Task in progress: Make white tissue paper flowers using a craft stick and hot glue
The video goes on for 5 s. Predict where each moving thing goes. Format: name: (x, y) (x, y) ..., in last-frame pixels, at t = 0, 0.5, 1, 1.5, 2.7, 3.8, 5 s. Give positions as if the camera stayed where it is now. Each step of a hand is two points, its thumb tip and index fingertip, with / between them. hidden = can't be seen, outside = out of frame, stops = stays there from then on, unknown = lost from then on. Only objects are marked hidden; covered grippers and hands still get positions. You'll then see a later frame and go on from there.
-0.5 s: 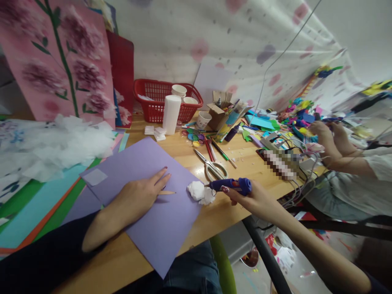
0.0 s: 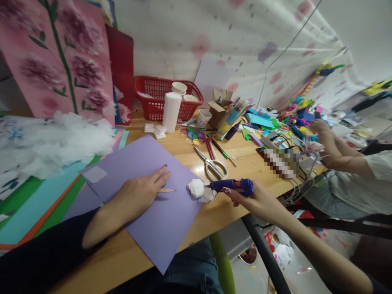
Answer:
blue hot glue gun: (235, 186) (236, 191) (235, 195) (237, 194) (234, 181) (265, 164) (260, 170)
pointed wooden craft stick: (164, 190) (165, 190) (164, 190) (164, 191) (164, 190) (163, 191) (187, 194)
left hand: (154, 186)/(167, 175) (153, 186)/(167, 175) (152, 186)/(168, 175) (153, 186)/(167, 175) (155, 185)/(168, 175) (151, 185)/(167, 175) (166, 173)/(181, 187)
right hand: (224, 191)/(228, 199) (224, 195)/(224, 201) (223, 203)/(222, 208) (225, 199)/(225, 204) (222, 185)/(231, 197) (261, 154)/(251, 166) (199, 220)/(180, 215)

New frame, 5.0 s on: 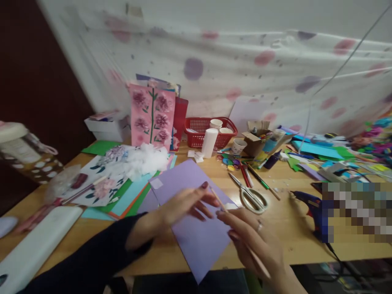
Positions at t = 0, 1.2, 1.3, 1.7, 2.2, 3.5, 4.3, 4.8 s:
pointed wooden craft stick: (222, 204) (247, 204) (246, 201) (243, 200) (241, 203) (251, 212) (280, 232) (275, 236)
small white tissue square: (156, 184) (224, 216) (224, 217) (220, 214) (223, 212) (221, 213) (222, 214) (236, 227)
left hand: (207, 186)/(216, 201) (226, 205)/(227, 191) (227, 207)/(226, 190) (223, 208)/(223, 190) (225, 210)/(220, 188) (224, 206)/(223, 191) (228, 207)/(224, 186) (225, 216)/(247, 217)
right hand: (231, 228)/(217, 213) (251, 215)/(239, 217) (252, 215)/(240, 217) (247, 216)/(236, 213) (238, 216)/(229, 212) (251, 223)/(238, 218) (348, 254)/(279, 238) (314, 244)/(269, 245)

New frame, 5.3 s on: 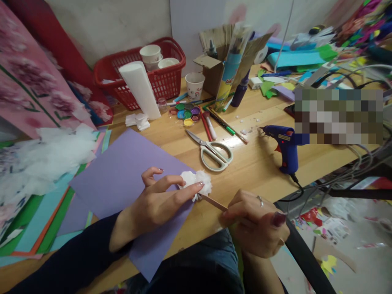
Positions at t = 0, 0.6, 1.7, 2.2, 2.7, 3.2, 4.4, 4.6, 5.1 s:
pointed wooden craft stick: (225, 209) (223, 209) hidden hidden (215, 202) (184, 232) (205, 215) (198, 222) (197, 222)
small white tissue square: hidden hidden hidden hidden (90, 175) (155, 202) (159, 204) (160, 206) (158, 207)
left hand: (182, 190)/(198, 187) (173, 190)/(181, 183) (55, 163)/(75, 150) (73, 159)/(74, 157) (77, 177)/(77, 169) (148, 204)/(156, 176) (152, 209)/(162, 172) (151, 208)/(164, 171) (154, 208)/(166, 169)
right hand: (274, 212)/(224, 222) (266, 213)/(220, 221) unknown

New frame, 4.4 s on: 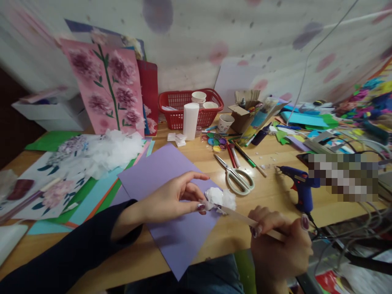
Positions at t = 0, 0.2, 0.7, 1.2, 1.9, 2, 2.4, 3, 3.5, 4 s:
pointed wooden craft stick: (247, 220) (244, 224) (242, 225) (241, 222) (256, 221) (256, 219) (259, 217) (260, 218) (257, 219) (256, 221)
small white tissue square: (208, 206) (207, 208) (205, 209) (205, 207) (213, 200) (219, 199) (232, 204) (233, 207) (233, 207) hidden
left hand: (204, 207)/(209, 182) (202, 208)/(210, 182) (204, 208)/(211, 181) (205, 203)/(208, 180) (212, 199)/(209, 173) (217, 198)/(214, 170) (225, 201)/(233, 170) (223, 203)/(240, 179) (222, 204)/(243, 180) (209, 190)/(230, 168)
right hand: (301, 217)/(261, 238) (298, 216)/(258, 241) (289, 214)/(253, 239) (289, 216)/(252, 239) (305, 220)/(263, 234) (301, 218)/(259, 232) (298, 216)/(259, 229) (298, 216)/(261, 230) (287, 216)/(255, 232) (285, 216)/(254, 233)

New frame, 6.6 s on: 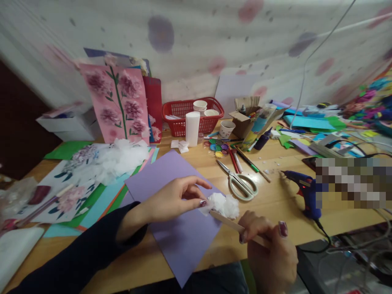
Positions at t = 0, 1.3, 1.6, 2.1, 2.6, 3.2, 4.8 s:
pointed wooden craft stick: (238, 228) (245, 231) (251, 228) (263, 222) (266, 223) (260, 226) (247, 225)
small white tissue square: (206, 208) (208, 209) (213, 207) (229, 203) (238, 210) (236, 211) hidden
left hand: (206, 203)/(210, 191) (207, 215)/(213, 184) (212, 205)/(210, 180) (226, 198)/(231, 173) (225, 205)/(246, 182) (223, 206)/(247, 183) (189, 185)/(207, 185)
right hand: (279, 224)/(247, 244) (288, 226)/(256, 247) (297, 224)/(263, 245) (292, 218)/(262, 234) (294, 219)/(266, 234) (282, 222)/(261, 238) (268, 216)/(248, 235)

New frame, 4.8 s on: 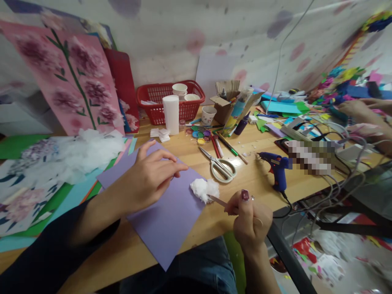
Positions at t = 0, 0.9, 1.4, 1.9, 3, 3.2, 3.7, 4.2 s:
pointed wooden craft stick: (225, 205) hidden hidden (218, 190) (206, 192) stops
small white tissue square: hidden hidden (116, 136) (130, 132) (174, 184) (175, 187) stops
left hand: (168, 173)/(187, 172) (80, 130)/(80, 132) (116, 138)/(116, 137) (127, 132)/(124, 131) (173, 184)/(183, 164) (174, 188)/(184, 167) (175, 188)/(185, 167) (178, 187)/(185, 166)

